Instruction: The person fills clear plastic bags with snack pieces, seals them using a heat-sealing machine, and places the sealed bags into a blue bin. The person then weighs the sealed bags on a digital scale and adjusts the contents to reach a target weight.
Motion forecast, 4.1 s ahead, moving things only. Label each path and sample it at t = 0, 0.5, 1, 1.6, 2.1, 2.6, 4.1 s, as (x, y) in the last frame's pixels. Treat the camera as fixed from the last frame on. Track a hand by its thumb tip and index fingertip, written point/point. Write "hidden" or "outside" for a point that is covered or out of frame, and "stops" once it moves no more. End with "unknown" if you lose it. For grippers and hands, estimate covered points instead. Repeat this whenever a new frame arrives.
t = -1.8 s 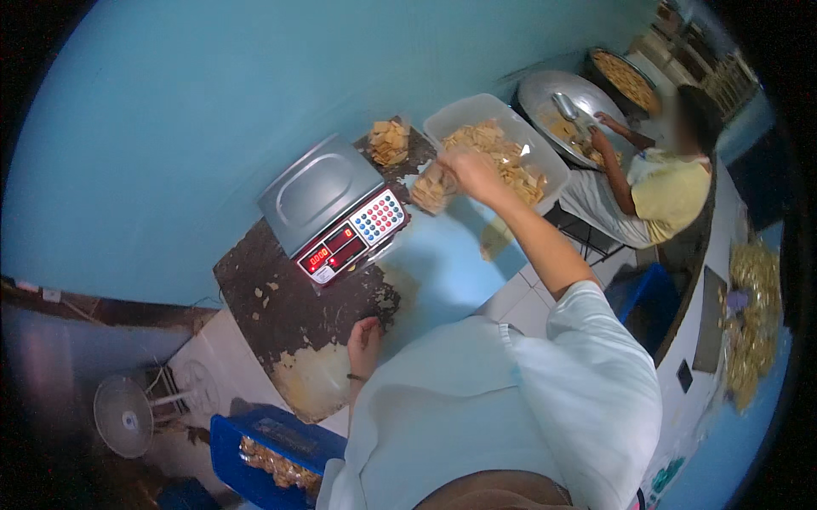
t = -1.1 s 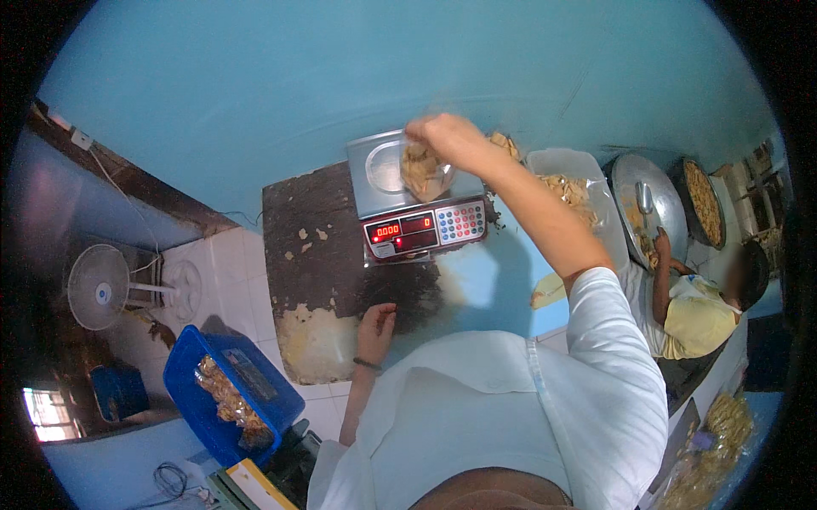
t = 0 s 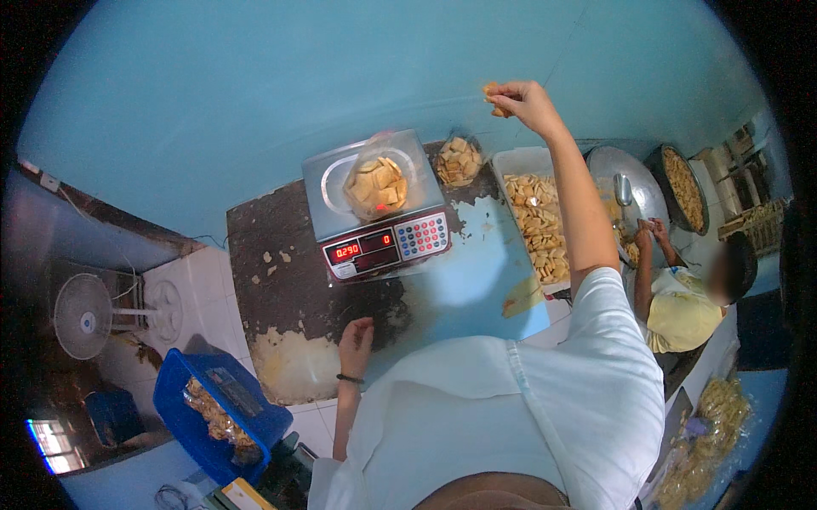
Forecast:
clear bag of snack pieces: (378, 185) (378, 188) (375, 208) (346, 189) stops
left hand: (370, 329)/(369, 322) (415, 319)/(413, 303) (370, 329)/(368, 317) (362, 330)/(361, 318) (362, 331)/(360, 321) (383, 322)/(382, 311) (330, 154)/(334, 151)
right hand: (489, 100)/(487, 95) (430, 215)/(423, 184) (359, 148)/(364, 140) (346, 156)/(342, 147) (354, 127)/(358, 116) (508, 125)/(514, 117) (541, 195)/(536, 187)

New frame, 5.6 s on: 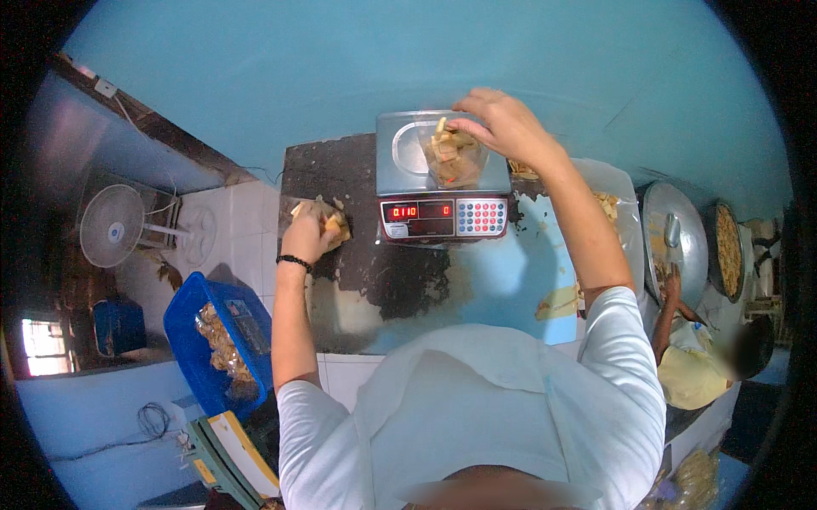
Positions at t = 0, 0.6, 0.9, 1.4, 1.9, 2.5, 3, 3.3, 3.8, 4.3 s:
clear bag of snack pieces: (453, 154) (465, 156) (473, 153) (445, 209) (308, 291) (312, 299) stops
clear bag of snack pieces: hidden hidden (615, 240) (594, 241) (598, 236) (487, 141) (451, 152) (467, 151) (455, 154) (479, 169)
small bunch of snack pieces: (333, 223) (421, 158) (454, 138) (365, 151) (268, 254) (268, 276) (359, 198) hidden hidden hidden
left hand: (333, 226)/(320, 215) (426, 172)/(413, 146) (462, 156)/(448, 136) (372, 162)/(350, 144) (277, 258)/(259, 257) (277, 280)/(260, 277) (365, 211)/(344, 191) (462, 135)/(454, 116) (432, 160)/(428, 146) (367, 208)/(357, 187)
right hand: (456, 124)/(461, 110) (526, 188)/(529, 177) (556, 217)/(559, 209) (612, 243)/(619, 241) (613, 217)/(615, 214) (501, 101)/(496, 91) (499, 121)/(498, 107) (538, 171)/(538, 158) (493, 172)/(491, 162) (468, 122)/(475, 114)

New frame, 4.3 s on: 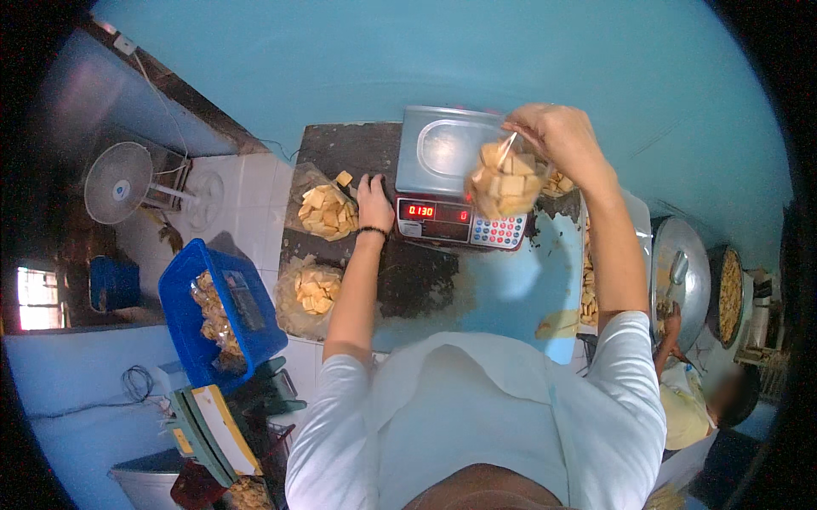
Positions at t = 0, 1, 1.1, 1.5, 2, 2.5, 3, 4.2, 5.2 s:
clear bag of snack pieces: (504, 178) (467, 169) (468, 170) (468, 170) (468, 170) (474, 163) (454, 137) (454, 137) (441, 132)
square snack piece: (343, 178) (352, 192) (351, 192) (350, 199) (375, 204) hidden hidden hidden hidden
left hand: (382, 200)/(375, 177) (371, 200)/(365, 188) (370, 197)/(364, 190) (366, 202)/(357, 195) (373, 209)/(363, 201) (495, 212)/(495, 206) (486, 261)/(490, 244) (453, 280)/(457, 267) (435, 291)/(437, 279)
right hand: (507, 131)/(514, 124) (513, 205)/(501, 159) (526, 196)/(521, 157) (585, 157)/(588, 151) (573, 155)/(575, 151) (508, 184)/(509, 178) (509, 227)/(496, 232) (530, 247)/(540, 236) (464, 151)/(456, 146)

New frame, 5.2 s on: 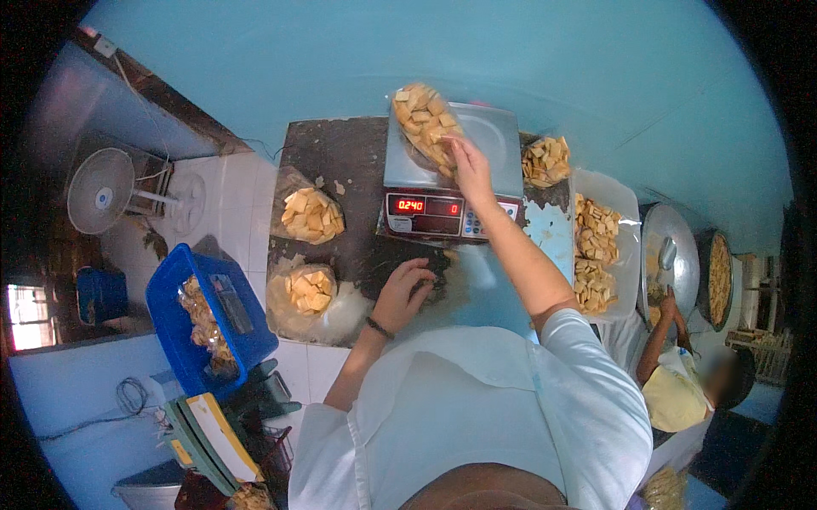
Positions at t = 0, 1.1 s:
clear bag of snack pieces: (428, 125) (386, 276)
left hand: (428, 288)/(429, 276) (400, 301)/(355, 268)
right hand: (452, 144)/(444, 139) (467, 327)/(458, 319)

